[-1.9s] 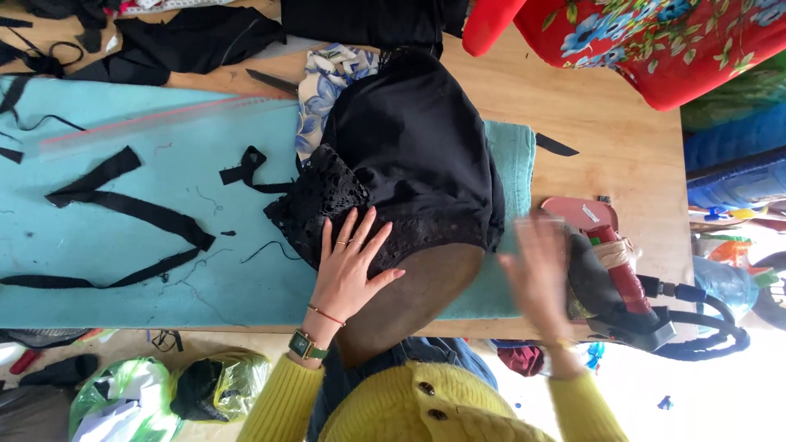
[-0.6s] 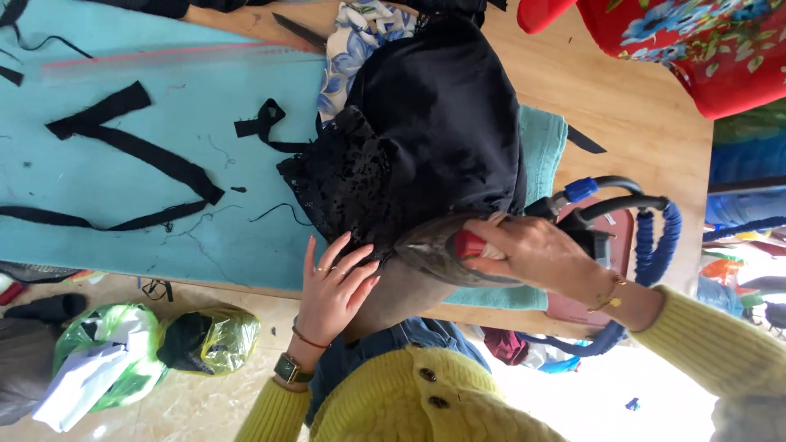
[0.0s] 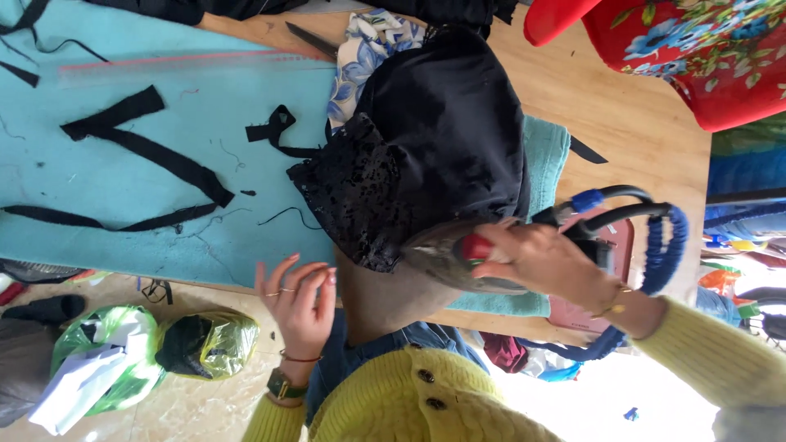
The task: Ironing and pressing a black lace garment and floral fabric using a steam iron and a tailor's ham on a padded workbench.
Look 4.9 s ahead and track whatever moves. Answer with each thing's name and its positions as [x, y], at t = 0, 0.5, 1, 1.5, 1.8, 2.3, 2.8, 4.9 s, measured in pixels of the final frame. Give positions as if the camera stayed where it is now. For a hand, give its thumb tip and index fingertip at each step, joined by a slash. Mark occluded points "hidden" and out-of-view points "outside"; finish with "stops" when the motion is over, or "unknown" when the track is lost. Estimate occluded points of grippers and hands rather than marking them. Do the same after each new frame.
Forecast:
black lace-trimmed garment: [424, 153] [424, 153] [424, 153] [424, 153] [424, 153] [423, 152] [436, 165] [432, 26]
steam iron with red handle: [497, 255] [542, 253] [514, 258] [607, 301] [615, 298] [632, 300] stops
left hand: [337, 273]/[336, 273] [375, 256]/[370, 250] [371, 258]/[362, 248] [391, 262]/[376, 242] [411, 256]/[430, 239] [434, 243]/[442, 221] [394, 210]/[400, 215] unknown
right hand: [477, 275]/[482, 240] [522, 254]/[532, 229] [489, 266]/[501, 237] [594, 270]/[603, 262] [609, 266]/[622, 267] [508, 239]/[510, 225] [505, 190]/[507, 175] outside

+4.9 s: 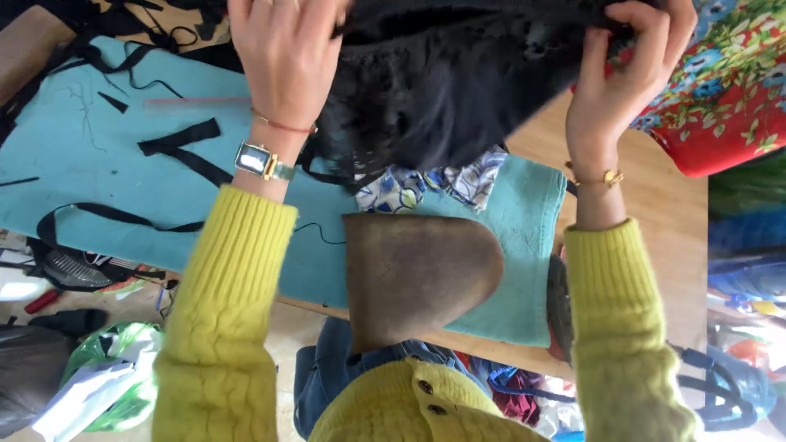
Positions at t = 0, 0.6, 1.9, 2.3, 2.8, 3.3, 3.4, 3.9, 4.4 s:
black lace-trimmed garment: [442, 80] [438, 173] [438, 168] [438, 168] [438, 168] [438, 168] [438, 168] [438, 168] [443, 163]
steam iron with red handle: [562, 307] [562, 307] [517, 249] [495, 235] [485, 240] [504, 250] [519, 257] [597, 320] [618, 297]
right hand: [594, 44]/[598, 36] [510, 272]/[509, 257] [499, 268]/[508, 243] [484, 244]/[494, 221] [480, 265]/[490, 248] [491, 269]/[508, 251] [506, 265]/[523, 249] [596, 294]/[605, 290] [483, 264]/[492, 228]

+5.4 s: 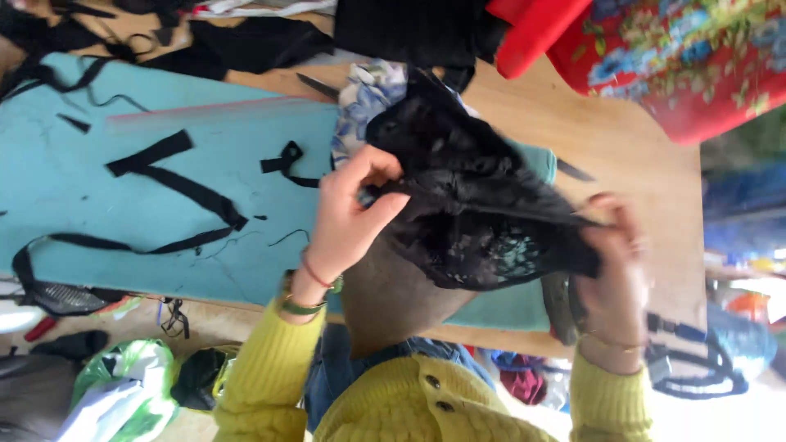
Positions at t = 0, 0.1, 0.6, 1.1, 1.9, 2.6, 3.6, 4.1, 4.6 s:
black lace-trimmed garment: [467, 196] [453, 205] [433, 202] [429, 204] [429, 71] [419, 164] stops
steam iron with red handle: [567, 307] [567, 307] [567, 307] [567, 307] [567, 307] [567, 307] [593, 295] [490, 251] [485, 262]
left hand: [408, 189]/[400, 169] [411, 198]/[405, 180] [384, 237]/[374, 226] [378, 242]/[375, 242] [399, 20]/[380, 24] [425, 273]/[416, 256] [430, 299]/[421, 262] [408, 302]/[402, 272] [391, 305]/[382, 283]
right hand: [583, 228]/[597, 209] [549, 246]/[553, 234] [512, 265]/[531, 252] [492, 227]/[494, 222] [585, 9]/[590, 20] [494, 264]/[504, 239] [605, 279]/[602, 266] [476, 267]/[482, 247] [472, 283]/[481, 259]

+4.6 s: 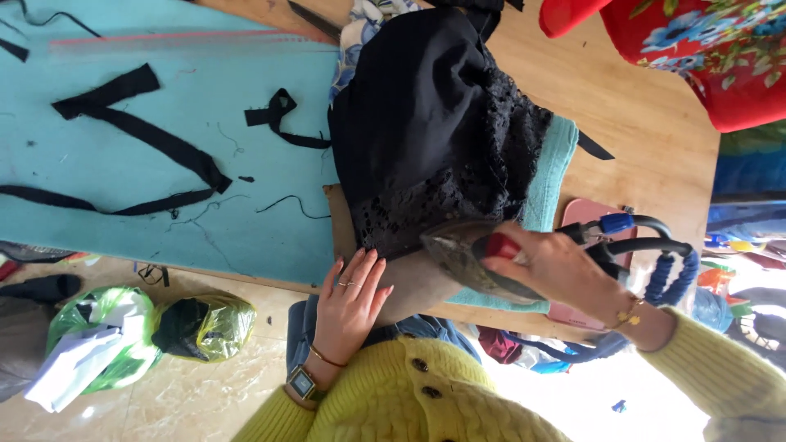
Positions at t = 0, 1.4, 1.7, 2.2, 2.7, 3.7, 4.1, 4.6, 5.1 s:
black lace-trimmed garment: [430, 133] [430, 133] [430, 133] [433, 131] [437, 158] [343, 213] [361, 209] [372, 207] [377, 213]
steam iron with red handle: [510, 260] [571, 285] [629, 304] [639, 288] [612, 303] stops
left hand: [392, 286]/[383, 263] [392, 275]/[389, 259] [403, 261]/[405, 248] [401, 242]/[409, 235] [400, 274]/[409, 263] [257, 257]/[219, 228] [352, 267]/[325, 222] [363, 257]/[354, 242] [355, 247]/[349, 242]
right hand: [483, 272]/[493, 245] [532, 269]/[545, 256] [611, 262]/[614, 271] [584, 245]/[619, 217] [547, 233]/[526, 202] [421, 297]/[410, 278] [357, 327]/[352, 282] [542, 220]/[543, 218] [427, 274]/[434, 262]

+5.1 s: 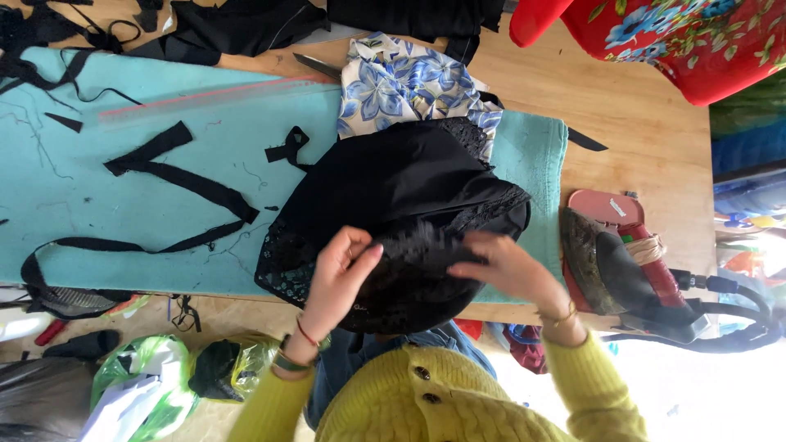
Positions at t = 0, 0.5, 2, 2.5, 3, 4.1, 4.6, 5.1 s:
black lace-trimmed garment: [395, 221] [429, 79] [429, 84] [416, 141] stops
steam iron with red handle: [620, 273] [620, 273] [620, 273] [620, 273] [620, 273] [630, 270] [560, 269] [521, 249]
left hand: [381, 250]/[374, 247] [389, 82]/[368, 90] [407, 24]/[400, 40] [453, 295]/[464, 264] [463, 313]/[465, 271] [472, 288]/[469, 245] [473, 287]/[462, 251] [431, 300]/[441, 289]
right hand: [449, 268]/[454, 258] [663, 22]/[628, 8] [534, 61]/[525, 44] [520, 252]/[513, 253] [488, 270]/[485, 232] [625, 245]/[632, 229] [536, 266]/[543, 241] [500, 259]/[499, 239]

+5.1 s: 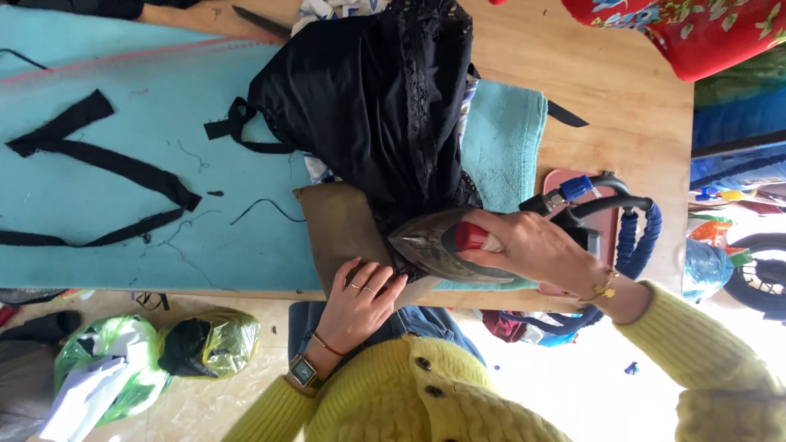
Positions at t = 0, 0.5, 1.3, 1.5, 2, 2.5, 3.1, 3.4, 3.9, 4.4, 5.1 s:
black lace-trimmed garment: [378, 110] [378, 110] [378, 110] [378, 110] [378, 110] [378, 110] [378, 110] [381, 103] [377, 113] [412, 47] [385, 115]
steam iron with red handle: [485, 246] [469, 260] [501, 253] [483, 254] [490, 255] [543, 297] [598, 263] [611, 271] stops
left hand: [393, 293]/[404, 280] [391, 300]/[403, 282] [422, 311]/[423, 269] [416, 320]/[414, 283] [376, 221]/[379, 212] [429, 223]/[432, 217] [442, 239]/[446, 229] [464, 204]/[462, 200] [409, 211]/[408, 180] unknown
right hand: [465, 253]/[465, 229] [457, 264]/[456, 234] [485, 225]/[487, 215] [467, 257]/[471, 232] [462, 265]/[471, 242] [510, 312]/[514, 287] [590, 228]/[602, 221] [504, 245]/[516, 218] [517, 229]/[527, 223] outside [492, 242]/[499, 214]

